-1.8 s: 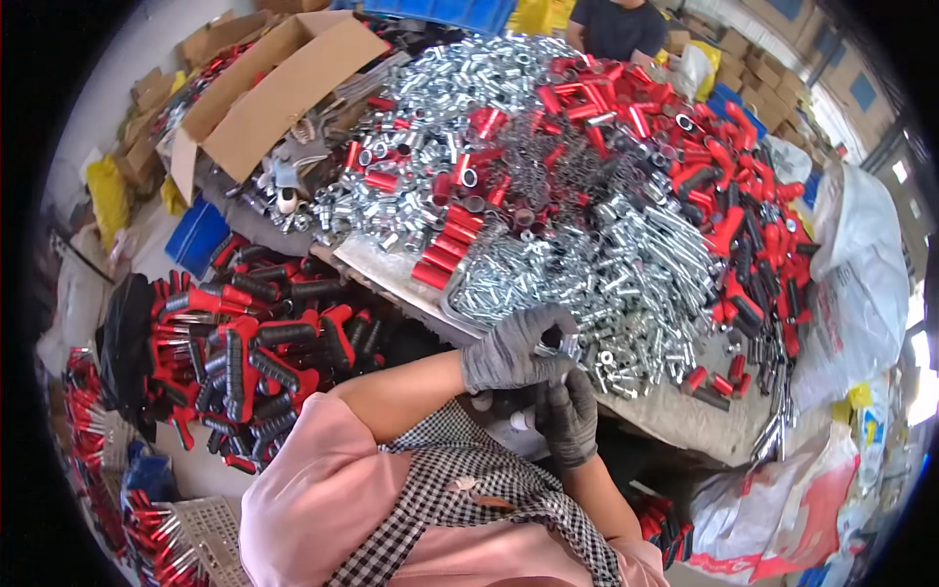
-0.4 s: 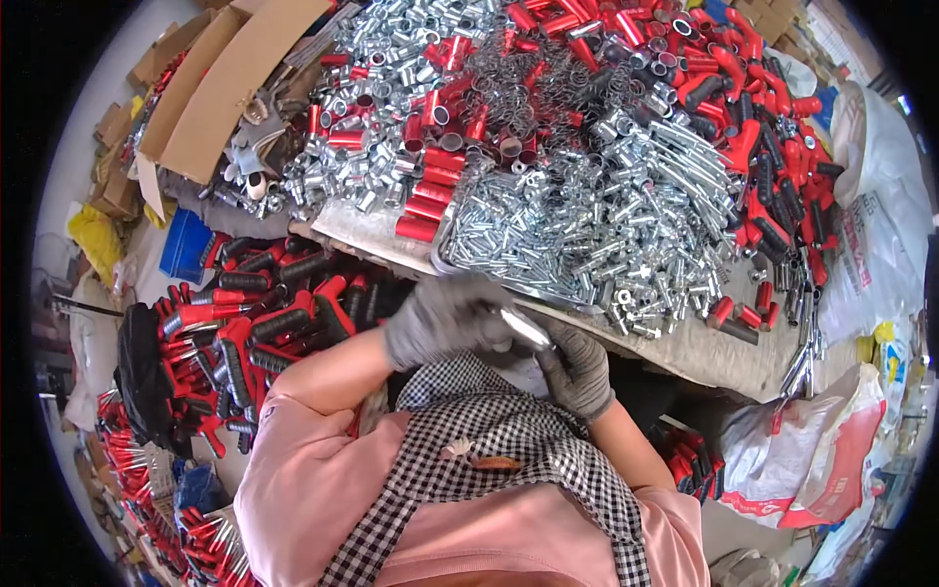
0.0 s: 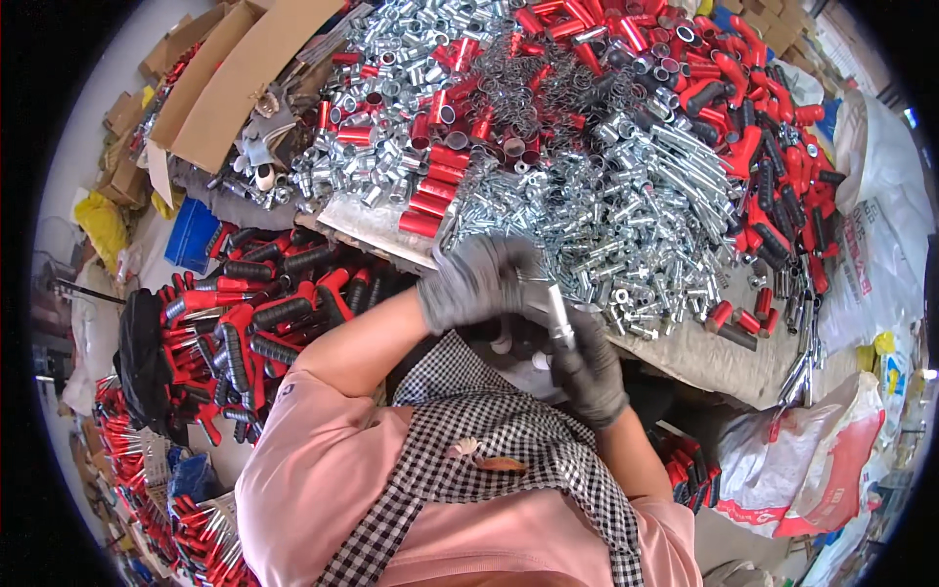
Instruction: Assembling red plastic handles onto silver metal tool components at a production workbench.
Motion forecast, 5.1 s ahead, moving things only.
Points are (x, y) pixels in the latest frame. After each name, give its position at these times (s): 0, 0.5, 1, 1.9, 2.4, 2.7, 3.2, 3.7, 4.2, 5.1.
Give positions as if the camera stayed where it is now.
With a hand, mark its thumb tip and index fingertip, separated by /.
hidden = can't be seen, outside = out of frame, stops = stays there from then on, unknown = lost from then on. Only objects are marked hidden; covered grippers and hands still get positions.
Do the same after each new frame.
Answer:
silver inner shaft: (559, 316) (631, 326) (609, 363) (690, 322) (719, 324) (690, 304) (602, 355) hidden hidden hidden
slotted silver metal barrel: hidden hidden hidden hidden hidden (742, 212) (557, 305) (531, 364) (550, 327) (550, 363)
left hand: (542, 303)/(537, 266) (488, 198)/(490, 163) (572, 365)/(596, 337) (741, 220)/(736, 211) (754, 189)/(744, 176) (731, 187)/(728, 182) (543, 283)/(548, 269) (523, 347)/(517, 346) (515, 214)/(512, 201) (536, 347)/(533, 344)
right hand: (566, 349)/(567, 309) (644, 361)/(646, 332) (614, 391)/(630, 350) (686, 342)/(689, 327) (715, 344)/(705, 329) (686, 333)/(690, 321) (605, 374)/(613, 353) (528, 395)/(560, 336) (548, 360)/(549, 334) (538, 386)/(547, 359)

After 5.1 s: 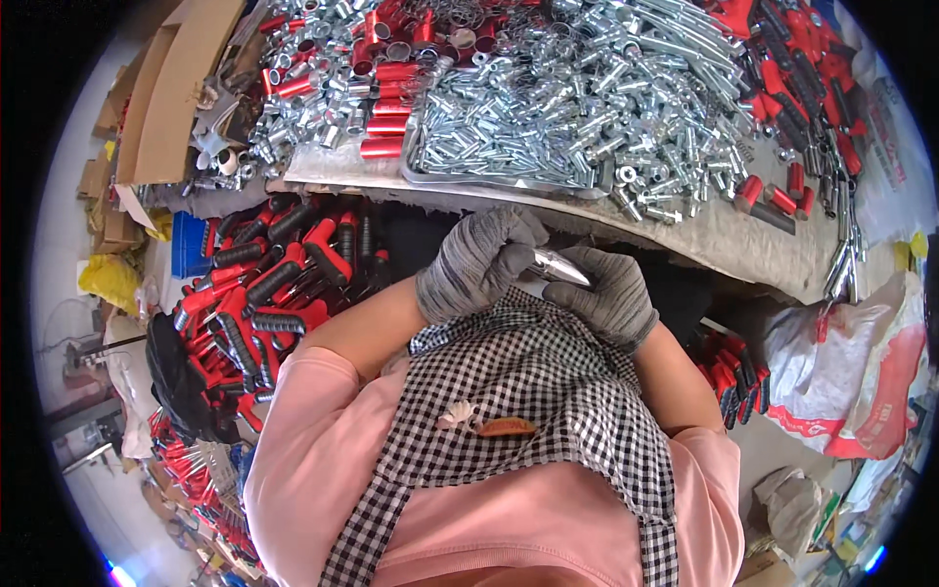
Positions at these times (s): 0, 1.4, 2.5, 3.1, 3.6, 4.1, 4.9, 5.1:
slotted silver metal barrel: (558, 266) (553, 276) (539, 244) (555, 246) (563, 235) (528, 247) (530, 321) (529, 327)
red cylindrical sleeve: (381, 148) (381, 148) (410, 158) (496, 180) (428, 121) (471, 171) (558, 240) (567, 250)
left hand: (533, 250)/(529, 247) (529, 298)/(531, 251) (375, 176)/(379, 100) (481, 194)/(492, 130) (397, 124)/(432, 100) (459, 199)/(474, 126) (553, 270)/(578, 230) (574, 295)/(585, 267)
right hand: (550, 295)/(556, 262) (578, 298)/(574, 251) (573, 302)/(558, 260) (577, 297)/(563, 258) (600, 298)/(574, 250) (563, 301)/(537, 259) (699, 138)/(718, 121) (696, 100)/(714, 90)

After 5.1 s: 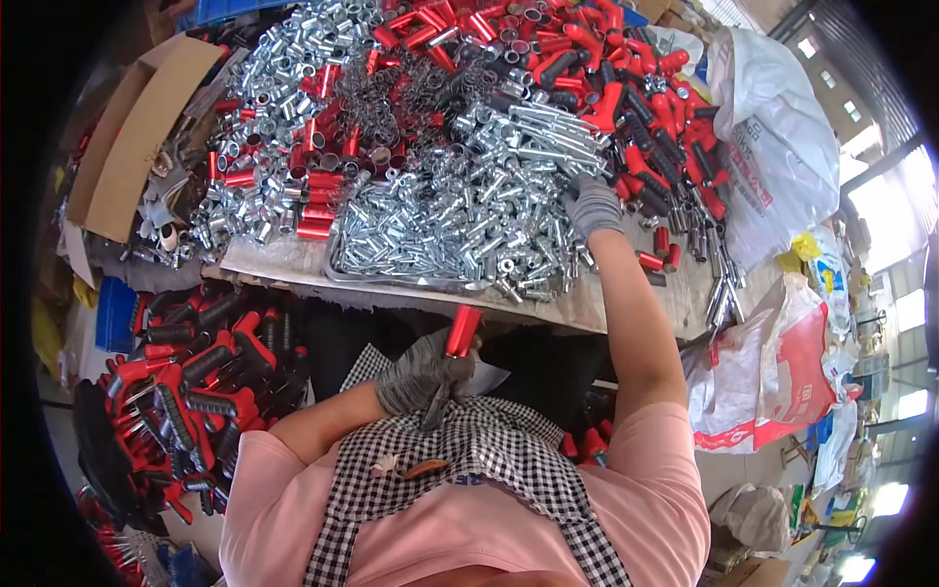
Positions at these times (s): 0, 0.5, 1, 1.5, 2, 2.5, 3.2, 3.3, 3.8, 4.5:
slotted silver metal barrel: (439, 399) hidden hidden hidden hidden hidden hidden (382, 339) (384, 328) (391, 341)
red cylindrical sleeve: (462, 332) (482, 322) (465, 318) (450, 324) (443, 333) (454, 394) (447, 390) (455, 364) (455, 351) (457, 356)
metal coil spring: hidden (513, 310) (492, 307) (481, 305) (487, 327) hidden hidden hidden hidden hidden
red and black pistol-grip handle: (643, 194) (643, 194) (649, 189) (647, 187) (565, 330) (526, 362) (516, 375) (506, 386) (500, 371) (504, 376)
left hand: (473, 366)/(479, 345) (478, 340)/(490, 302) (476, 345)/(482, 299) (456, 351)/(464, 298) (429, 350)/(432, 316) (440, 430)/(443, 407) (422, 418)/(430, 403) (419, 372)/(424, 349) (416, 336)/(414, 324) (427, 359)/(425, 337)
right hand: (565, 193)/(582, 181) (519, 315)/(510, 299) (635, 199)/(658, 173) (643, 200)/(664, 179) (559, 355)/(546, 316) (522, 398)/(493, 388) (507, 391)/(494, 373) (500, 401)/(486, 378) (491, 383)/(479, 355) (501, 393)/(490, 363)

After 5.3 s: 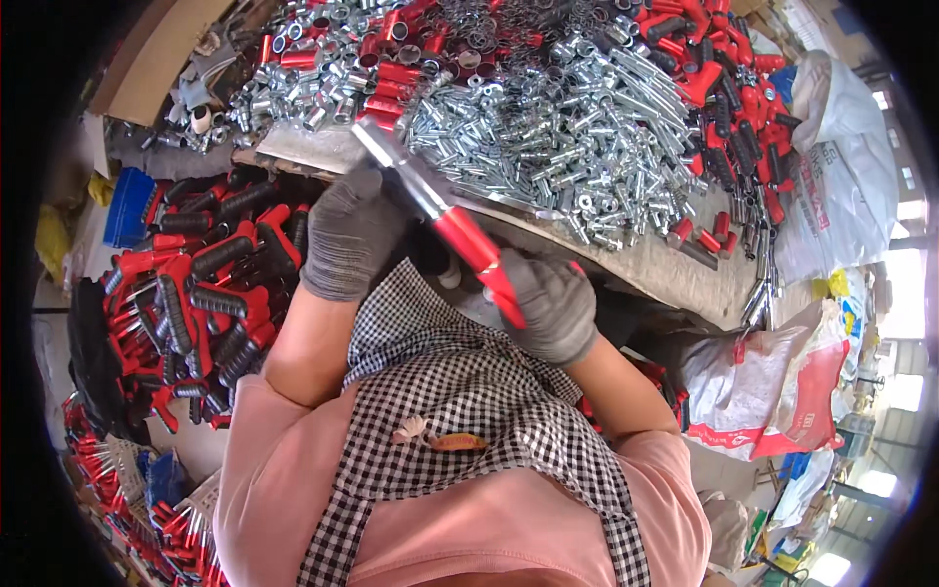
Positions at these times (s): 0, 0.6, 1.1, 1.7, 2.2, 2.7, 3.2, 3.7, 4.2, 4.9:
slotted silver metal barrel: (406, 172) (365, 218) (409, 249) (412, 271) (462, 251) (490, 251) (499, 239) (490, 246) (488, 280) (478, 280)
red cylindrical sleeve: (465, 239) (345, 297) hidden hidden hidden hidden hidden hidden hidden hidden
red and black pistol-grip handle: (519, 291) (362, 311) (352, 328) (386, 313) (415, 330) (444, 329) (455, 308) (429, 323) (397, 286) (388, 287)
silver threaded end cap: hidden hidden hidden hidden hidden hidden hidden hidden (507, 271) (485, 266)
left hand: (361, 163)/(398, 146) (382, 253)/(390, 248) (419, 254)/(435, 235) (396, 243)/(416, 217) (451, 272)/(461, 229) (488, 268)/(498, 219) (508, 260)/(518, 235) (502, 276)/(500, 231) (502, 300)/(511, 269) (492, 297)/(499, 267)
right hand: (508, 288)/(506, 251) (410, 222)/(425, 186) (433, 141)/(431, 131) (408, 269)/(394, 223) (469, 250)/(430, 231) (501, 253)/(475, 215) (695, 206)/(704, 191) (682, 204)/(690, 187) (504, 288)/(496, 239) (498, 298)/(482, 218)

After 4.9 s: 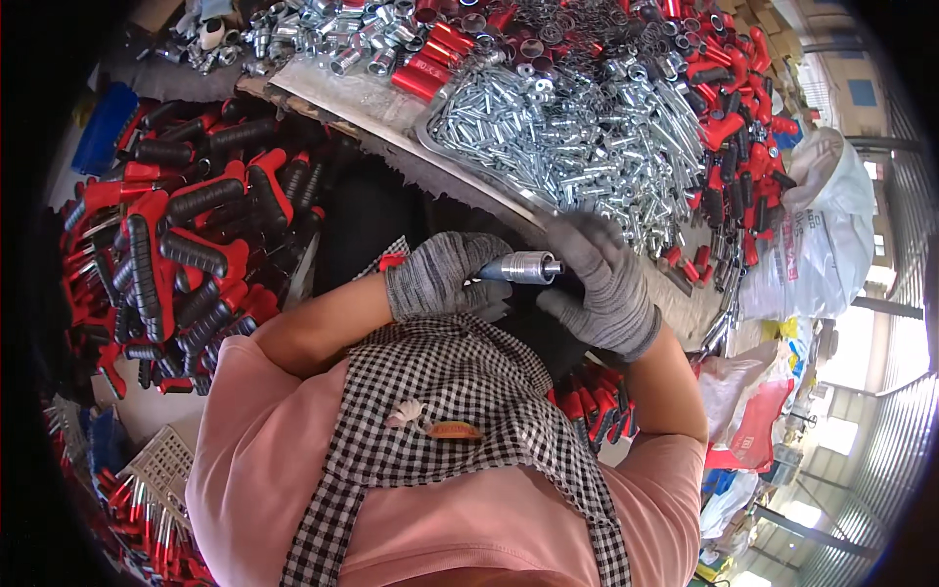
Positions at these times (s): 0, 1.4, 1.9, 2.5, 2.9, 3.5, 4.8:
slotted silver metal barrel: (490, 271) (501, 284) (499, 288) (520, 301) (517, 273) (521, 281) hidden
red and black pistol-grip handle: (392, 264) (402, 266) (411, 267) hidden hidden hidden (501, 312)
silver threaded end cap: (530, 267) (539, 284) (536, 289) (528, 299) (526, 268) (530, 278) hidden
left hand: (503, 292)/(513, 262) (512, 307)/(525, 272) (510, 315)/(523, 278) (487, 328)/(489, 267) (513, 272)/(514, 256) (521, 287)/(530, 261) (513, 270)/(519, 275)
right hand: (530, 299)/(542, 221) (547, 298)/(553, 252) (521, 307)/(530, 274) (477, 326)/(481, 293) (484, 269)/(507, 247) (485, 278)/(496, 269) (502, 298)/(496, 297)

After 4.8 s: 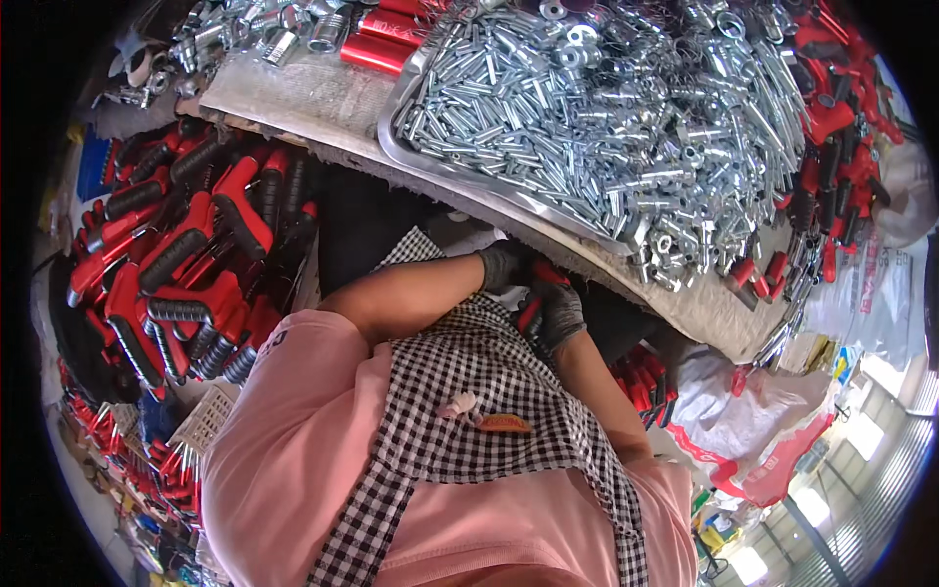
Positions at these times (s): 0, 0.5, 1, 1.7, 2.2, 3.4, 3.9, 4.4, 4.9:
red and black pistol-grip handle: (537, 293) hidden hidden hidden hidden (546, 487) (526, 432) hidden hidden
left hand: (553, 250)/(561, 252) (533, 248)/(536, 243) (503, 279)/(516, 252) (480, 270)/(481, 248) (490, 284)/(501, 261) (554, 379)/(561, 357) (529, 383)/(534, 370) (545, 361)/(546, 342) (567, 323)/(574, 300)
right hand: (540, 277)/(534, 272) (516, 195)/(526, 183) (483, 205)/(499, 189) (463, 206)/(480, 186) (535, 283)/(539, 255) (539, 501)/(552, 485) (489, 439)/(499, 427) (501, 454)/(508, 441) (675, 334)/(688, 309)

